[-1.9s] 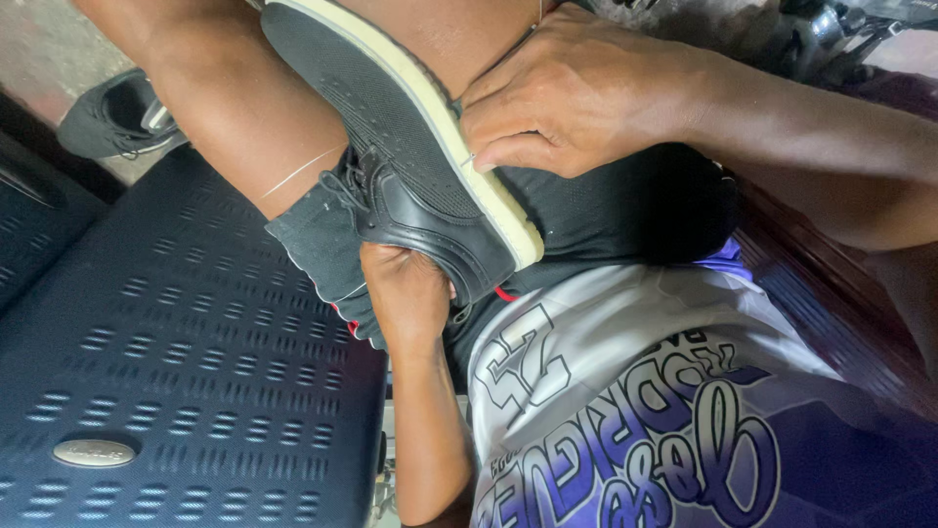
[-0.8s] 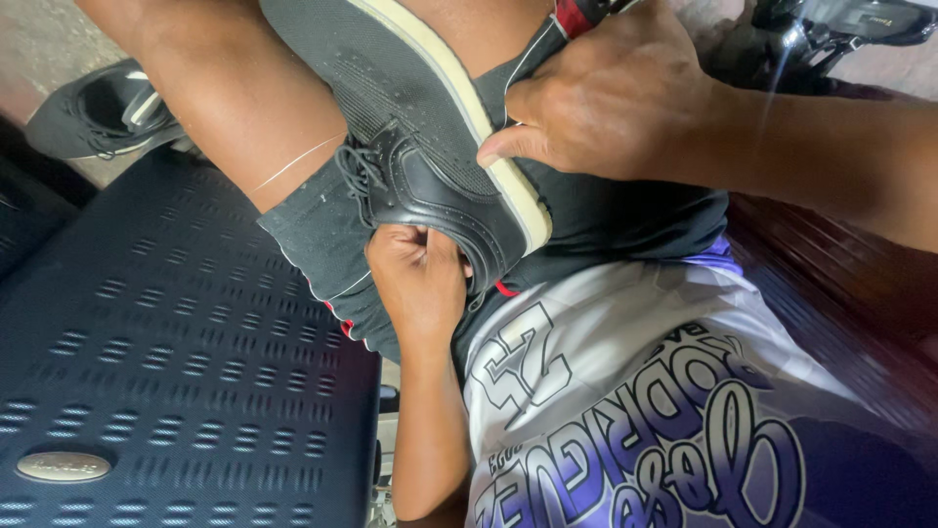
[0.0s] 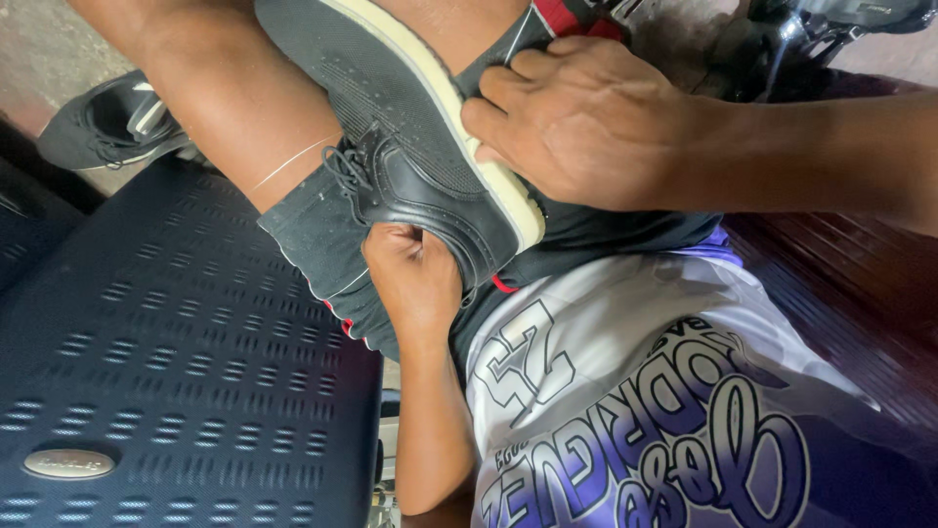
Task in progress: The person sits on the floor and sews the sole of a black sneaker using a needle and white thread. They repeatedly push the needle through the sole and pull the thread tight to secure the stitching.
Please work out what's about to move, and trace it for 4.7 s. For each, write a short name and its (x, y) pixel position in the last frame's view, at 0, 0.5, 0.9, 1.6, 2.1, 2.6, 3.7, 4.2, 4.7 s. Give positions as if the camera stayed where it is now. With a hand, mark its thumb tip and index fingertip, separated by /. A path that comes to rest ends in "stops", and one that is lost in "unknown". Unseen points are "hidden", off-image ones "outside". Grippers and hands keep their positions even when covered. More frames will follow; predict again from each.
black sneaker with cream sole: (406, 132) (407, 130) (408, 127) (391, 80) (384, 57) (377, 64) (371, 68) (373, 64) (373, 83)
sewing awl with wooden handle: (503, 113) (501, 108) hidden hidden (534, 107) (579, 84) (533, 119) hidden hidden
white thread: (290, 161) (492, 113) (509, 91) (522, 80) (505, 93) (498, 126) (492, 141) (464, 148) (491, 110)
left hand: (429, 211)/(444, 222) (432, 203)/(447, 237) (427, 207)/(435, 209) (528, 118)/(515, 91) (455, 124)/(467, 96) (504, 136)/(495, 102) (479, 160)/(426, 57) (512, 179)/(431, 28) (524, 180)/(417, 40)
right hand: (482, 161)/(487, 122) (483, 154)/(548, 93) (541, 112)/(580, 74) (552, 133)/(597, 97) (531, 122)/(535, 80) (536, 143)/(533, 132) (474, 163)/(495, 141) (469, 164)/(480, 139) (628, 43)/outside

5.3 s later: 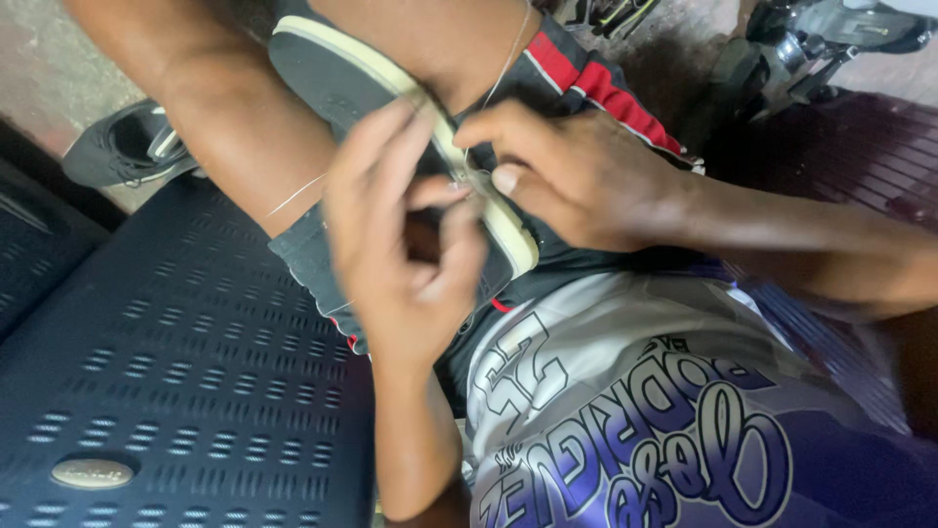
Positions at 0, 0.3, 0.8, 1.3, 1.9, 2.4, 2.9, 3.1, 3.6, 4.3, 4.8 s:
black sneaker with cream sole: (352, 95) (407, 168) (412, 157) (410, 158) (399, 156) (404, 157) (402, 161) (402, 162) (386, 156) (397, 165) (398, 165)
sewing awl with wooden handle: hidden (514, 164) (501, 150) (489, 154) (483, 146) (502, 139) (524, 131) (505, 115) hidden hidden (473, 165)
white thread: (469, 164) (410, 273) (388, 279) (404, 277) (407, 268) (469, 125) (463, 125) (468, 155) (466, 63) (477, 66) (477, 66)
left hand: (455, 197)/(400, 137) (401, 283)/(364, 258) (342, 310)/(373, 312) (381, 325)/(380, 374) (419, 295)/(394, 273) (419, 241)/(425, 252) (427, 253)/(428, 242) (431, 245)/(431, 245) (433, 238)/(430, 259) (414, 283)/(420, 232) (443, 221)/(448, 209)
right hand: (504, 175)/(475, 127) (500, 215)/(457, 143) (465, 222)/(448, 125) (459, 222)/(446, 129) (459, 219)/(440, 122) (492, 211)/(449, 75) (484, 152)/(506, 137) (458, 139)/(496, 146) (385, 159)/(422, 165) (463, 71)/(464, 103) (510, 167)/(481, 155)

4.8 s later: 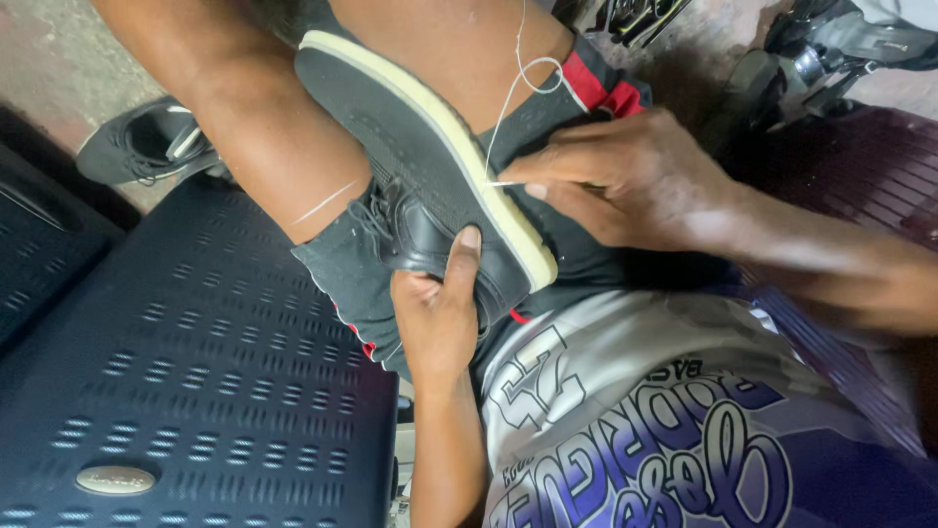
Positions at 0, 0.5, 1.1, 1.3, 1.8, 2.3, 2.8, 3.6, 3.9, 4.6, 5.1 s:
sewing awl with wooden handle: (506, 183) (500, 184) (524, 171) (532, 167) (554, 156) (526, 160) (546, 145) (556, 127) (558, 137) (543, 147) (533, 147)
white thread: (514, 88) (514, 88) (514, 88) (514, 88) (514, 88) (514, 88) (414, 278) (409, 305) (363, 318) (370, 317) (357, 308)
left hand: (471, 236)/(475, 223) (473, 242)/(472, 222) (483, 235)/(479, 230) (481, 236)/(481, 232) (476, 240)/(473, 229) (478, 237)/(471, 226) (384, 310)/(398, 307) (374, 339)/(390, 339) (429, 257)/(458, 275) (451, 227)/(466, 255) (435, 243)/(454, 254)
right hand: (542, 186)/(514, 174) (543, 189)/(507, 171) (560, 203)/(544, 187) (534, 187)/(518, 175) (505, 183)/(539, 167) (484, 188)/(518, 167) (495, 165)/(513, 156) (505, 156)/(511, 142) (518, 178)/(514, 163) (509, 190)/(505, 173) (501, 188)/(512, 156)

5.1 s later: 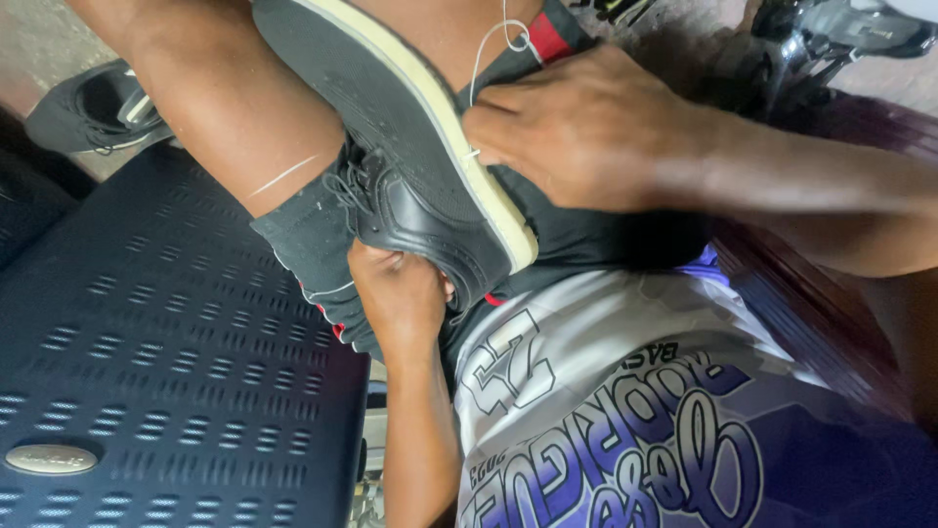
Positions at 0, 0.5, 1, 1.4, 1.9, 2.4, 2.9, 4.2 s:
black sneaker with cream sole: (403, 154) (405, 152) (412, 147) (383, 114) (388, 114) (387, 111) (372, 104) (414, 162)
sewing awl with wooden handle: (521, 127) (512, 128) (518, 128) (524, 128) (532, 128) (622, 157) hidden (513, 161)
white thread: (331, 290) (501, 138) (517, 118) (511, 146) (478, 162) (518, 183) (467, 167) (397, 283)
left hand: (417, 226)/(437, 238) (432, 221)/(447, 233) (408, 258)/(408, 247) (517, 175)/(489, 149) (444, 157)/(437, 157) (474, 189)/(463, 103) (515, 206)/(419, 84) (413, 292)/(372, 279)
right hand: (486, 169)/(499, 136) (504, 169)/(564, 119) (571, 106)/(660, 68) (533, 155)/(593, 121) (498, 175)/(458, 77) (571, 207)/(577, 190) (501, 168)/(517, 152) (488, 235)/(457, 118)

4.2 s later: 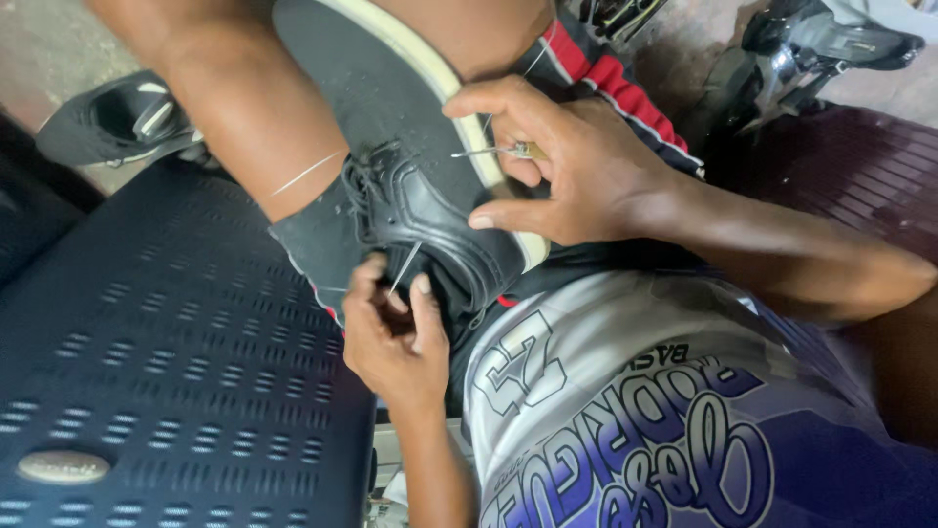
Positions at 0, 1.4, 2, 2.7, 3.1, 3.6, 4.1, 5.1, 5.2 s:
black sneaker with cream sole: (421, 151) (425, 153) (425, 153) (415, 143) (414, 145) (412, 145) (420, 146) (415, 127) (415, 127)
sewing awl with wooden handle: (517, 150) (507, 140) (511, 136) (510, 140) (518, 140) (528, 141) (543, 89) (524, 118) (555, 92)
white thread: (405, 268) (407, 287) (424, 253) (315, 160) (520, 139) (496, 142) (513, 13) (581, 167) (581, 167)
left hand: (419, 284)/(378, 271) (377, 346)/(387, 367) (426, 275)/(406, 252) (430, 238)/(429, 257) (421, 238)/(424, 257) (435, 239)/(428, 257) (451, 225)/(452, 224) (504, 207)/(469, 218) (482, 202)/(462, 219)
right hand: (493, 224)/(463, 107) (461, 214)/(439, 106) (468, 214)/(450, 104) (468, 217)/(441, 106) (544, 205)/(513, 54) (502, 164)/(522, 143) (507, 112)/(526, 131) (492, 63)/(486, 77) (550, 35)/(510, 49)

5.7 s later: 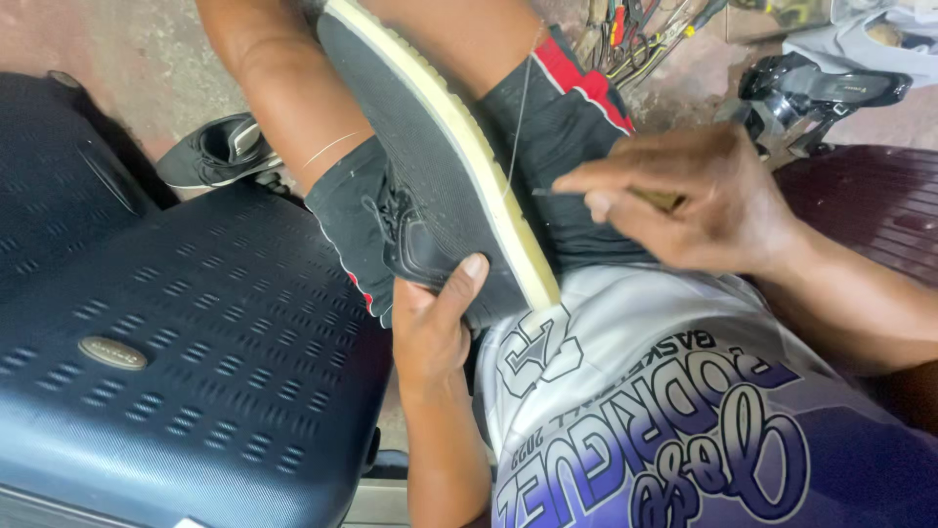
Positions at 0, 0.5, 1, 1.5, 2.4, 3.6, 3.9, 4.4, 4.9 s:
black sneaker with cream sole: (443, 176) (436, 202) (444, 207) (445, 201) (455, 166) (454, 179) (450, 170) (442, 159) (437, 157)
sewing awl with wooden handle: (645, 197) (520, 225) (526, 224) (540, 214) (532, 185) (541, 174) (539, 177) (526, 164) hidden
left hand: (479, 262)/(454, 211) (496, 288)/(474, 241) (506, 291)/(485, 249) (518, 286)/(485, 240) (523, 258)/(513, 226) (507, 274)/(494, 232) (515, 263)/(505, 225) (515, 235)/(507, 210) (519, 238)/(510, 218)
right hand: (601, 196)/(568, 184) (574, 229)/(535, 214) (580, 237)/(545, 210) (598, 237)/(561, 205) (606, 233)/(551, 177) (602, 164)/(560, 161) (598, 156)/(558, 160) (561, 164)/(536, 141) (531, 166)/(556, 155)

